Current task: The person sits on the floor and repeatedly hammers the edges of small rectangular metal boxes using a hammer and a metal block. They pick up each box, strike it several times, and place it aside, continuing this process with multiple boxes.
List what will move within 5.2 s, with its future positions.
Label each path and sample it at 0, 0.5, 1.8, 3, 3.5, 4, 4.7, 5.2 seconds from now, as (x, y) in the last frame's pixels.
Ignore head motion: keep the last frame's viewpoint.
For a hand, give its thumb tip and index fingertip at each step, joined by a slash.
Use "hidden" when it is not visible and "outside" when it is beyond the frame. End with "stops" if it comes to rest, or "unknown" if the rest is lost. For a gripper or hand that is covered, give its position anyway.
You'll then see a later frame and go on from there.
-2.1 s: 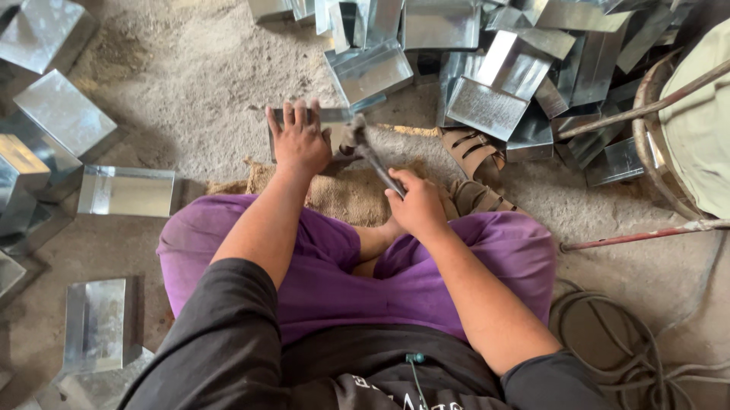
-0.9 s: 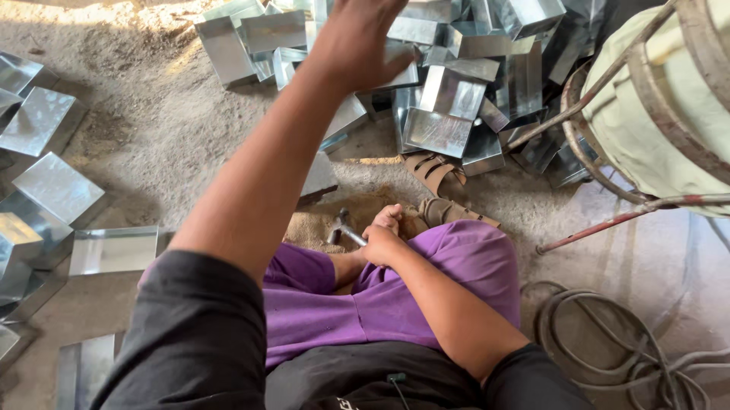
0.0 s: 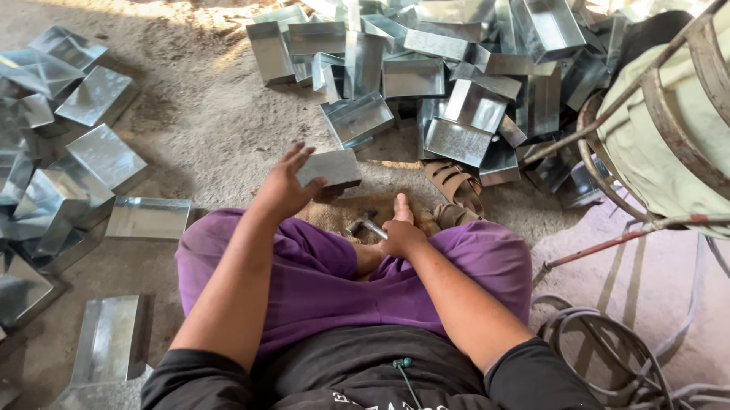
ball-peen hammer: (374, 229) (366, 227) (381, 241) (424, 266) (410, 254) (406, 245) (365, 179) (378, 182)
rectangular sheet-metal box: hidden hidden (153, 217) outside (165, 168) (310, 160) (308, 161) (312, 155)
left hand: (323, 183)/(310, 148) (177, 210)/(155, 191) (182, 245)/(108, 227) outside (212, 218)/(115, 158) (312, 187)/(310, 132) (314, 189)/(308, 136) (319, 183)/(303, 130)
right hand: (383, 244)/(384, 235) (374, 242)/(375, 228) (364, 245)/(365, 230) (405, 259)/(402, 249) (394, 250)/(396, 245) (391, 244)/(395, 242) (363, 180)/(369, 169) (374, 188)/(379, 186)

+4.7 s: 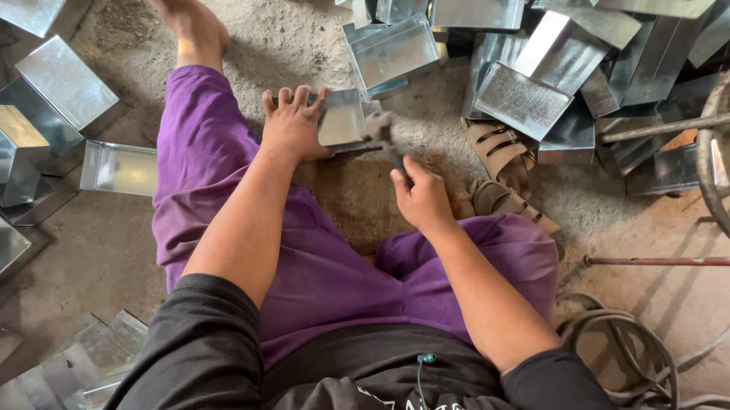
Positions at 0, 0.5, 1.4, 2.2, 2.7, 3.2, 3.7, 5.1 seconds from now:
ball-peen hammer: (398, 163) (413, 163) (413, 132) (394, 139) (386, 141) (429, 192) (446, 178) (379, 95)
rectangular sheet-metal box: (323, 121) (328, 115) (342, 89) (297, 148) (299, 149) (321, 127) (344, 104) (366, 89)
left hand: (329, 158)/(323, 86) (336, 152)/(317, 79) (352, 138)/(313, 62) (311, 138)/(284, 110) (316, 145)/(286, 105) (334, 136)/(305, 82) (314, 108)/(310, 86) (339, 117)/(333, 94)
right hand: (396, 165)/(405, 149) (408, 172)/(413, 167) (411, 152)/(414, 152) (432, 160)/(422, 153) (397, 157)/(396, 166) (421, 189)/(423, 203) (434, 190)/(440, 181) (373, 128)/(380, 93)

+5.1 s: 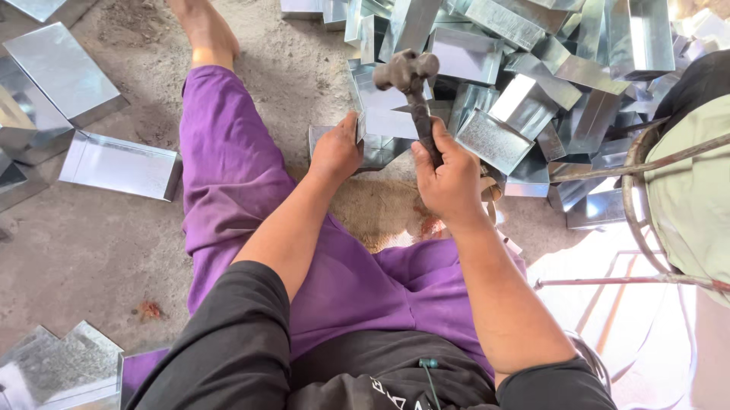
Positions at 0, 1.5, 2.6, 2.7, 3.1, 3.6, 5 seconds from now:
ball-peen hammer: (422, 120) (428, 220) (414, 171) (425, 171) (408, 175) (409, 175) (627, 242)
rectangular sheet-metal box: (386, 116) (342, 142) (335, 133) (335, 136) (336, 136) (340, 138) (320, 162)
left hand: (357, 137)/(355, 116) (332, 127)/(341, 111) (354, 135)/(348, 106) (354, 135)/(348, 106) (353, 138)/(352, 109) (360, 142)/(352, 108) (338, 153)/(293, 126)
right hand: (412, 147)/(422, 119) (416, 222)/(417, 224) (417, 184)/(424, 168) (421, 186)/(430, 169) (412, 187)/(418, 168) (409, 190)/(417, 172) outside/(693, 235)

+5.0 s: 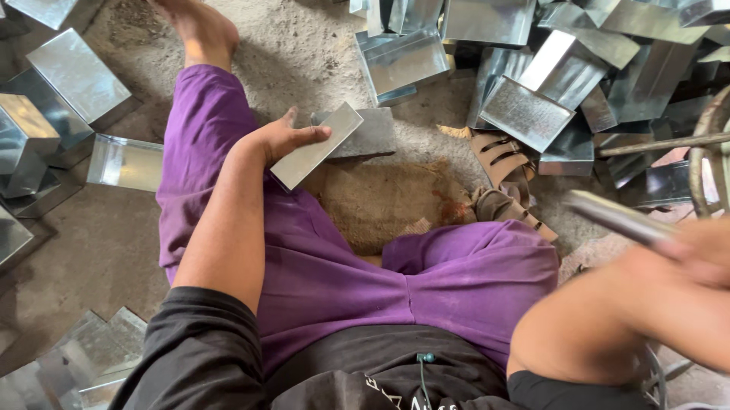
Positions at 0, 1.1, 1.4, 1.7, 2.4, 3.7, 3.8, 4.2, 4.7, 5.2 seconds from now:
ball-peen hammer: (650, 231) (421, 173) (429, 179) (452, 160) (428, 153) (399, 166) (409, 162) (443, 164) (607, 135) (411, 73)
rectangular sheet-metal box: (316, 146) (320, 127) (320, 126) (359, 103) (353, 98) (326, 128) (328, 130) (334, 134) (376, 117) (375, 117)
left hand: (329, 136)/(287, 109) (337, 164)/(312, 86) (341, 168)/(318, 82) (360, 151)/(327, 76) (358, 138)/(319, 70) (335, 168)/(334, 91) (343, 172)/(331, 98) (324, 117)/(330, 111) (346, 122)/(343, 99) (347, 116)/(342, 97)
right hand: outside (415, 177)/(423, 185) (423, 184)/(429, 198) (440, 175)/(442, 171) (427, 179)/(439, 160) (397, 181)/(407, 164) (410, 178)/(420, 161) (435, 176)/(436, 167) (564, 148)/(568, 123) (418, 121)/(431, 81)

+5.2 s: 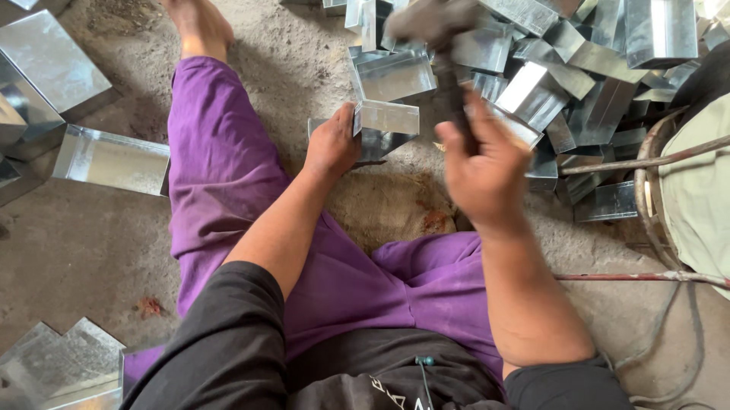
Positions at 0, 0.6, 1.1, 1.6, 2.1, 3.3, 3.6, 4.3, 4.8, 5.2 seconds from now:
ball-peen hammer: (451, 91) (449, 137) (456, 176) (389, 179) (394, 174) (385, 176) (403, 201) (403, 221) (406, 142) (422, 186)
rectangular sheet-metal box: (384, 130) (379, 137) (340, 130) (330, 120) (325, 121) (324, 112) (328, 114) (358, 134) (329, 173) (328, 177)
left hand: (357, 127)/(354, 109) (354, 134)/(348, 104) (322, 122)/(313, 75) (306, 120)/(303, 77) (303, 118)/(296, 77) (306, 98)/(299, 93) (310, 95)/(302, 90) (338, 116)/(326, 96) (331, 175)/(308, 126) (331, 160)/(324, 130)
right hand: (452, 133)/(468, 99) (437, 153)/(443, 133) (445, 189)/(454, 169) (389, 195)/(395, 172) (395, 193)/(401, 172) (384, 190)/(389, 179) (403, 218)/(406, 222) (397, 225)/(398, 226) (403, 159)/(408, 146) (414, 192)/(415, 199)

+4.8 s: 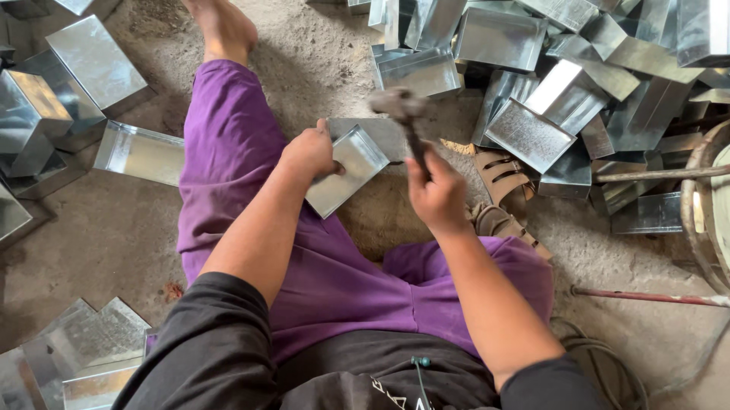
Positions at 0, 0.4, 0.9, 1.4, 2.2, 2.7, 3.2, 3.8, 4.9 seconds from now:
ball-peen hammer: (414, 142) (435, 186) (417, 245) (418, 239) stops
rectangular sheet-metal box: (341, 171) (339, 175) (395, 187) (403, 195) hidden hidden hidden hidden hidden
left hand: (343, 173)/(321, 123) (342, 157)/(336, 127) (388, 173)/(377, 132) (360, 142)/(361, 147) (349, 136)/(346, 138) (363, 161)/(354, 147) (359, 189)/(353, 165) (376, 214)/(377, 177) (418, 19)/outside
right hand: (410, 160)/(417, 146) (427, 192)/(428, 199) (406, 234)/(417, 227) (425, 219)/(422, 222) (393, 126)/(399, 98) (444, 203)/(454, 190) (487, 189)/(492, 188) (452, 170)/(459, 168) (409, 196)/(414, 188)

